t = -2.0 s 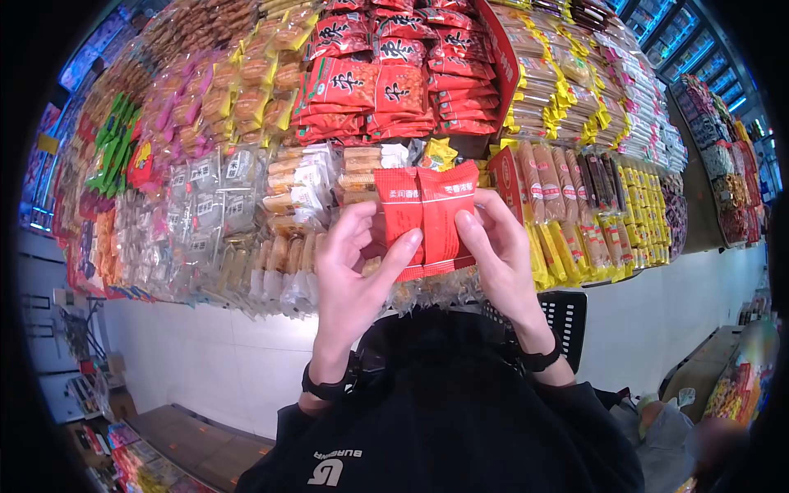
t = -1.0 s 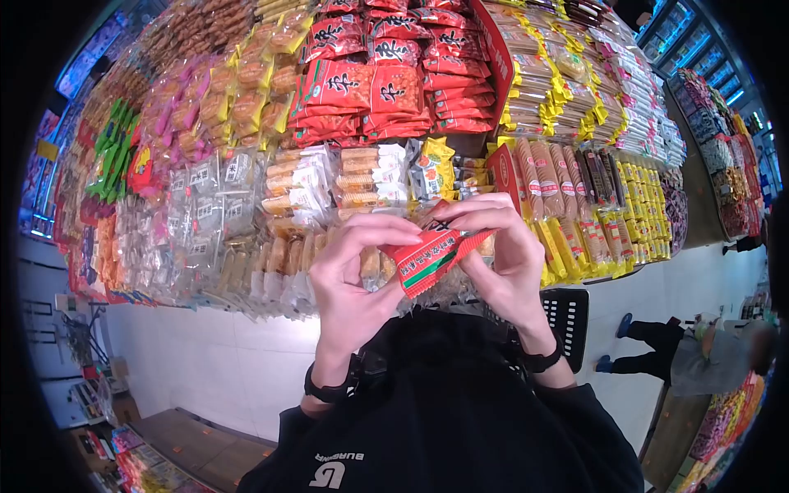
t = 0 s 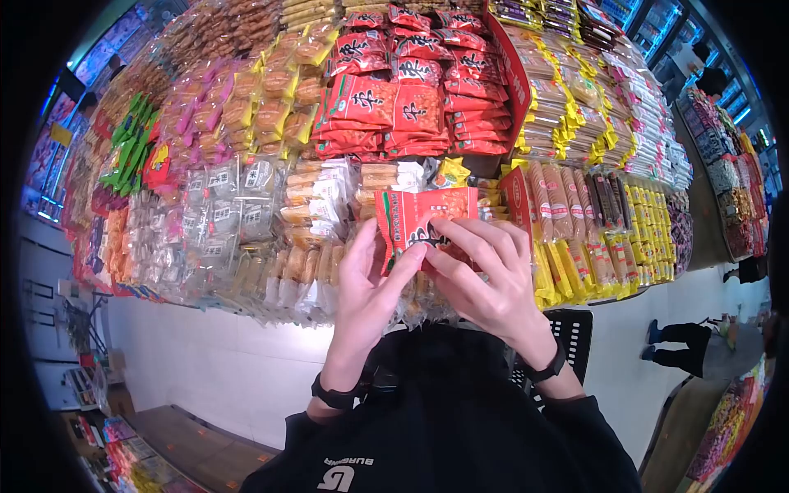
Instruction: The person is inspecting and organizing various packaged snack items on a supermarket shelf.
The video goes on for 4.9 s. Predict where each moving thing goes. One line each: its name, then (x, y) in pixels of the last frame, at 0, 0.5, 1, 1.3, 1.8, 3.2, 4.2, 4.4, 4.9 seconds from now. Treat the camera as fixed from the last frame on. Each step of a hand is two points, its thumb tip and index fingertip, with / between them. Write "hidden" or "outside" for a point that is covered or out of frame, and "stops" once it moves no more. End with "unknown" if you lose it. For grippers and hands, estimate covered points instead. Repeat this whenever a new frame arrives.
red snack packet: (425, 222) (384, 155) (352, 98) (356, 99) stops
left hand: (420, 248)/(409, 213) (390, 253)/(372, 202) (373, 258)/(370, 210) (370, 246)/(368, 201) (373, 244)/(365, 196) (367, 130)/(369, 87) (401, 302)/(419, 293) (462, 305)/(473, 287) (480, 311)/(487, 293)
right hand: (447, 272)/(439, 250) (425, 190)/(385, 144) (341, 114)/(355, 69) (382, 84)/(371, 59) (419, 126)/(403, 88) (430, 116)/(419, 86) (566, 211)/(562, 189) (571, 178)/(565, 153) (459, 181)/(441, 165)

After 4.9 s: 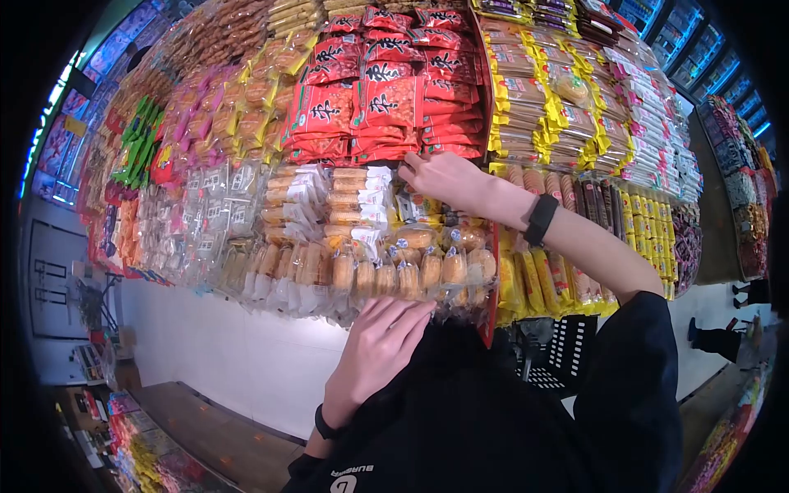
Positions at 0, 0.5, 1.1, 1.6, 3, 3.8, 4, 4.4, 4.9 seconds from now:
round pastry in clear wrapper with green label: (571, 86) (571, 86) (571, 86) (571, 86) (571, 86) (600, 80) (552, 243) (488, 282) (504, 283)
black plastic shopping basket: (555, 354) (555, 354) (555, 354) (578, 349) (599, 358) stops
left hand: (422, 321)/(428, 304) (418, 314)/(425, 301) (427, 299)/(433, 284) (415, 251)/(423, 222) (444, 274)/(445, 259) (437, 305)/(443, 284) (503, 306)/(492, 273) (496, 285)/(493, 264) (494, 283)/(497, 283)
right hand: (428, 186)/(410, 170) (436, 180)/(432, 176) (547, 267)/(550, 266) (539, 351)/(552, 345) (595, 250)/(601, 244) (581, 90)/(607, 54) (540, 278)/(550, 206) (536, 308)/(560, 250) (518, 298)/(513, 276)

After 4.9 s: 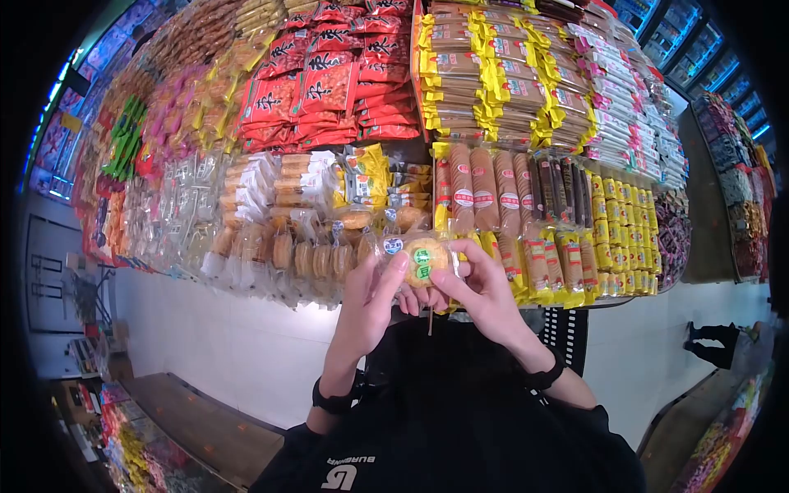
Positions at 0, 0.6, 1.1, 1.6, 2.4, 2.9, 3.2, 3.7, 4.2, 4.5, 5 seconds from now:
round pastry in clear wrapper with green label: (422, 260) (409, 265) (422, 268) (401, 169) (405, 194) stops
black plastic shopping basket: (557, 343) (557, 343) (557, 343) (557, 343) (557, 343) (561, 345) (555, 347) (558, 350) (563, 347) (562, 346) (543, 349)
left hand: (404, 257)/(414, 260) (401, 267)/(405, 264) (408, 290)/(402, 258) (368, 276)/(351, 244) (382, 266)/(387, 257) (444, 270)/(452, 258) (444, 265)/(449, 256) (450, 255)/(449, 243) (460, 259)/(455, 241) (460, 257)/(453, 237) (434, 315)/(441, 292)
right hand: (436, 276)/(436, 254) (422, 282)/(430, 261) (430, 290)/(434, 247) (405, 190)/(404, 168) (504, 267)/(502, 251) (525, 340)/(537, 343) (504, 350)/(520, 342) (502, 350)/(521, 340) stops

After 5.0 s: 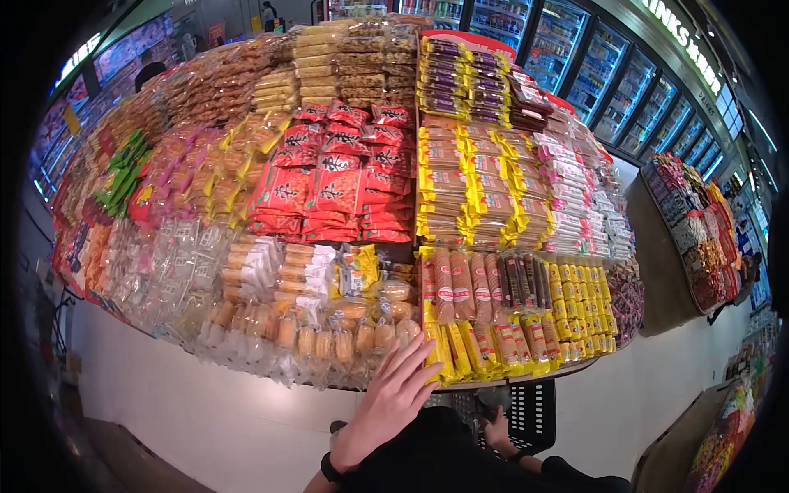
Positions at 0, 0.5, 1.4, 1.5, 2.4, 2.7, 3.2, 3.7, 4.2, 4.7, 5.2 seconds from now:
mooncake in pink-edged wrapper: hidden hidden (146, 255) (146, 255) (146, 255) (146, 255) (146, 255) (148, 257) (135, 254) (129, 289) (136, 298)
black plastic shopping basket: (515, 417) (490, 427) (459, 435) (456, 433) (422, 434) (414, 440) (337, 435) (298, 424) (263, 410) (119, 335) (119, 335)
left hand: (433, 386)/(439, 367) (248, 418)/(224, 394) (155, 428)/(149, 384) (158, 415)/(151, 373) (115, 267)/(116, 251) (112, 252)/(116, 239) (116, 247)/(111, 233) (142, 263)/(142, 243) (119, 246)/(130, 242) (123, 295)/(123, 255) (124, 295)/(131, 272)
right hand: (479, 418)/(491, 408) (484, 416)/(491, 412) (435, 432)/(449, 421) (431, 432)/(445, 422) (377, 423)/(389, 431) (356, 457)/(368, 465) (322, 453)/(331, 459) (284, 446)/(294, 450) (271, 429)/(278, 438) (131, 306)/(128, 293) (127, 302)/(139, 285)

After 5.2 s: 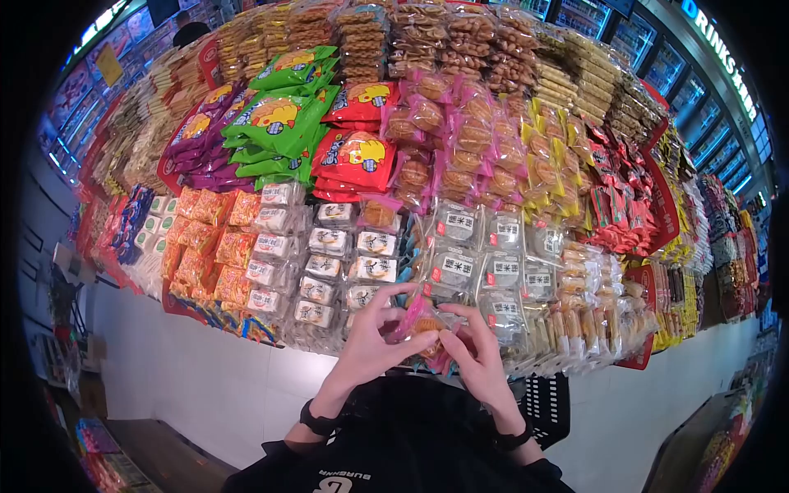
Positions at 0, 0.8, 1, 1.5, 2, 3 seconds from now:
mooncake in pink-edged wrapper: (425, 329) (443, 301) (439, 300) (429, 333) (427, 304) (403, 167)
left hand: (432, 334)/(416, 288) (423, 316)/(426, 291) (430, 320)/(425, 291) (438, 343)/(430, 308) (427, 329)/(407, 279) (394, 327)/(395, 296)
right hand: (435, 344)/(442, 309) (445, 330)/(478, 264) (451, 323)/(476, 265) (458, 329)/(450, 302) (435, 333)/(469, 268) (411, 180)/(418, 154)

